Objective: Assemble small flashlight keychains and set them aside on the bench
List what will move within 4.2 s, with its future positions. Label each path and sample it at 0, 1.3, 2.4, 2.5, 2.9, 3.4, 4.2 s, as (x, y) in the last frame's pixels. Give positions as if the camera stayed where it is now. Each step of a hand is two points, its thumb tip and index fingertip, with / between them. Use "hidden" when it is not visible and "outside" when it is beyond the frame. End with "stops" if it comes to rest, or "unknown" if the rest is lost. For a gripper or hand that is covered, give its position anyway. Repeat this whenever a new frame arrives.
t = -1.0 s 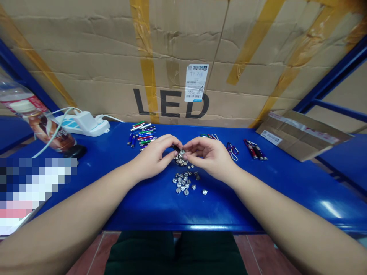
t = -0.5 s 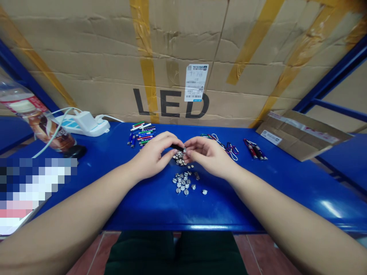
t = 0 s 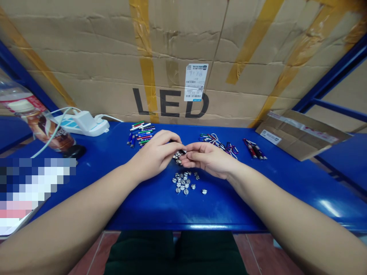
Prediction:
right hand: (186, 156)/(181, 151) (189, 155)/(188, 154) (187, 153)/(187, 150) (188, 153)/(188, 150) (188, 153)/(189, 150) (183, 156)/(186, 149) (182, 158)/(183, 151)

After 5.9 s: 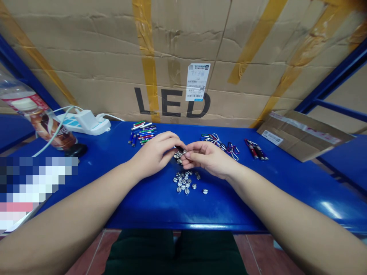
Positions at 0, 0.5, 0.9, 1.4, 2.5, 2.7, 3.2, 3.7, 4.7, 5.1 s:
silver button battery: hidden hidden hidden hidden (194, 151) (194, 145) (184, 149) (184, 152) hidden hidden
left hand: (176, 148)/(186, 149) (176, 149)/(184, 149) (176, 151)/(182, 148) (179, 154)/(178, 147) (176, 155)/(178, 148) (176, 155)/(179, 149) (178, 158)/(182, 150) (179, 159)/(183, 151) (174, 154)/(181, 152) (174, 155)/(181, 152)
right hand: (183, 155)/(182, 153) (182, 156)/(183, 155) (182, 155)/(183, 155) (202, 144)/(196, 144) (198, 151)/(196, 152) (196, 147)/(194, 149) (187, 151)/(187, 154) (186, 153)/(186, 155) (196, 159)/(191, 161) (191, 159)/(185, 159)

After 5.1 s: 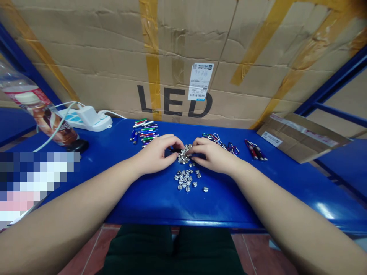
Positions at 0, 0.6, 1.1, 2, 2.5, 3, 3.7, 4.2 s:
silver button battery: hidden hidden hidden hidden (199, 164) (220, 197) (235, 211) (184, 152)
right hand: (192, 158)/(186, 158) (192, 158)/(186, 158) (188, 160)/(185, 162) (192, 159)/(189, 162) (207, 164)/(198, 167) (227, 211)/(217, 199) (238, 212)/(237, 219) (189, 154)/(187, 156)

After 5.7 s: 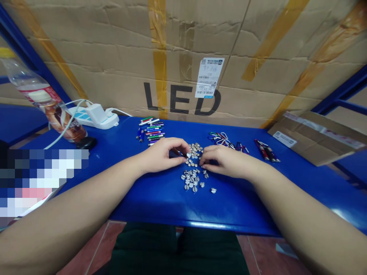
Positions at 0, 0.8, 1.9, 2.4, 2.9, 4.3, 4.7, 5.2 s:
silver flashlight end cap: hidden hidden hidden (205, 173) (202, 166) (197, 154) (194, 152) (198, 154)
silver button battery: (201, 165) (209, 165) (193, 160) hidden hidden hidden hidden hidden
left hand: (186, 160)/(189, 155) (188, 161)/(189, 155) (188, 163)/(193, 159) (186, 160)/(194, 157) (188, 160)/(195, 155) (193, 159)/(196, 157) (193, 155)/(196, 153) (196, 157)/(200, 155)
right hand: (205, 166)/(201, 168) (216, 166)/(210, 170) (196, 162)/(194, 163) (209, 175)/(205, 171) (205, 170)/(202, 173) (195, 155)/(198, 152) (193, 155)/(197, 153) (195, 149)/(200, 160)

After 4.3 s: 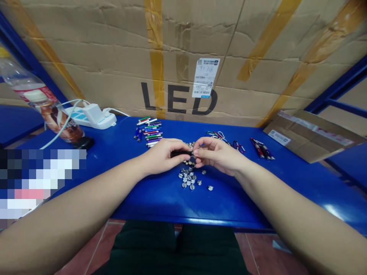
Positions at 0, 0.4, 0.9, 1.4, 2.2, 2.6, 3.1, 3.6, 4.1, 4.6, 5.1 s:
left hand: (190, 157)/(193, 155) (190, 153)/(193, 152) (193, 156)/(196, 153) (192, 155)/(195, 153) (187, 153)/(186, 156) (191, 156)/(187, 159) (190, 159)/(188, 161) (192, 159)/(188, 161) (191, 154)/(186, 156) (192, 158)/(187, 160) (192, 155)/(185, 157)
right hand: (192, 154)/(195, 151) (190, 153)/(194, 152) (191, 147)/(197, 158) (190, 151)/(197, 160) (189, 152)/(193, 160) (193, 158)/(195, 164) (188, 154)/(196, 163) (192, 154)/(200, 166) (192, 151)/(196, 161) (189, 150)/(198, 164) (193, 155)/(194, 161)

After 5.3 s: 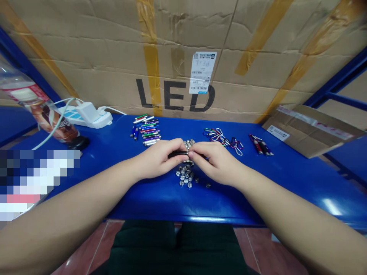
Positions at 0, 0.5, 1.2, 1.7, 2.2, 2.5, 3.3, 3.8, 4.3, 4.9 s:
black mini flashlight body: (178, 154) (182, 155) (179, 155) (171, 145) (173, 148) (174, 148) (179, 143) (181, 142) (183, 146) (242, 145)
black carabiner clip: hidden hidden hidden hidden (233, 140) (232, 140) (185, 139) (189, 133) (187, 139) (240, 130)
silver flashlight end cap: (188, 154) (188, 153) (187, 154) (182, 146) (177, 140) (179, 141) (183, 142) (185, 139) (186, 142) (239, 137)
left hand: (188, 157)/(183, 158) (186, 157)/(182, 160) (187, 159)/(188, 160) (183, 148)/(183, 149) (178, 138)/(181, 137) (181, 142)/(182, 137) (188, 149)/(188, 139) (189, 149)/(188, 137) (186, 150)/(187, 134) (180, 145)/(180, 142)
right hand: (189, 154)/(195, 164) (185, 153)/(192, 161) (189, 156)/(193, 164) (213, 141)/(214, 148) (233, 138)/(231, 137) (230, 137)/(229, 136) (189, 139)/(187, 136) (188, 139)/(191, 133) (186, 146)/(192, 140) (243, 127)/(240, 128)

